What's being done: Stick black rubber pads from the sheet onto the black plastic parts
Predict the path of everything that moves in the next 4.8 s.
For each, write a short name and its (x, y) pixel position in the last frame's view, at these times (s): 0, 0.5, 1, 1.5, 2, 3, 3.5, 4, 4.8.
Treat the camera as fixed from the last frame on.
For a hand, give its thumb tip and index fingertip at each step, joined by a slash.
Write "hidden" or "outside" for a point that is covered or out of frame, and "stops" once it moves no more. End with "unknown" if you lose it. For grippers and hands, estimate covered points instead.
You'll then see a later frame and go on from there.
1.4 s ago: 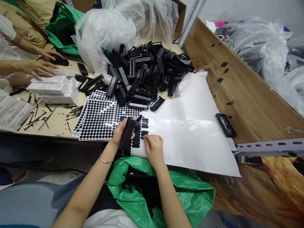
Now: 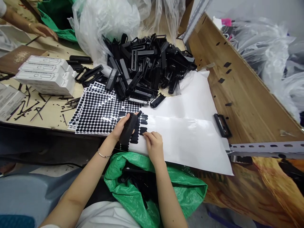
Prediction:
long black plastic part: (128, 129) (129, 129) (129, 129) (129, 129) (130, 131) (143, 122) (141, 118) stops
small black rubber pad: (143, 134) (143, 134) (145, 134) (153, 134) (143, 119) (157, 127) hidden hidden hidden
left hand: (130, 112)/(139, 112) (130, 111)/(139, 112) (130, 112)/(138, 112) (131, 111)/(138, 112) (134, 115)/(142, 117) (138, 121)/(139, 110) (140, 125)/(135, 113) stops
right hand: (147, 134)/(142, 134) (148, 135)/(143, 134) (149, 135)/(143, 133) (154, 134)/(150, 134) (144, 120)/(144, 116) (160, 126)/(158, 128) (144, 120)/(143, 123) stops

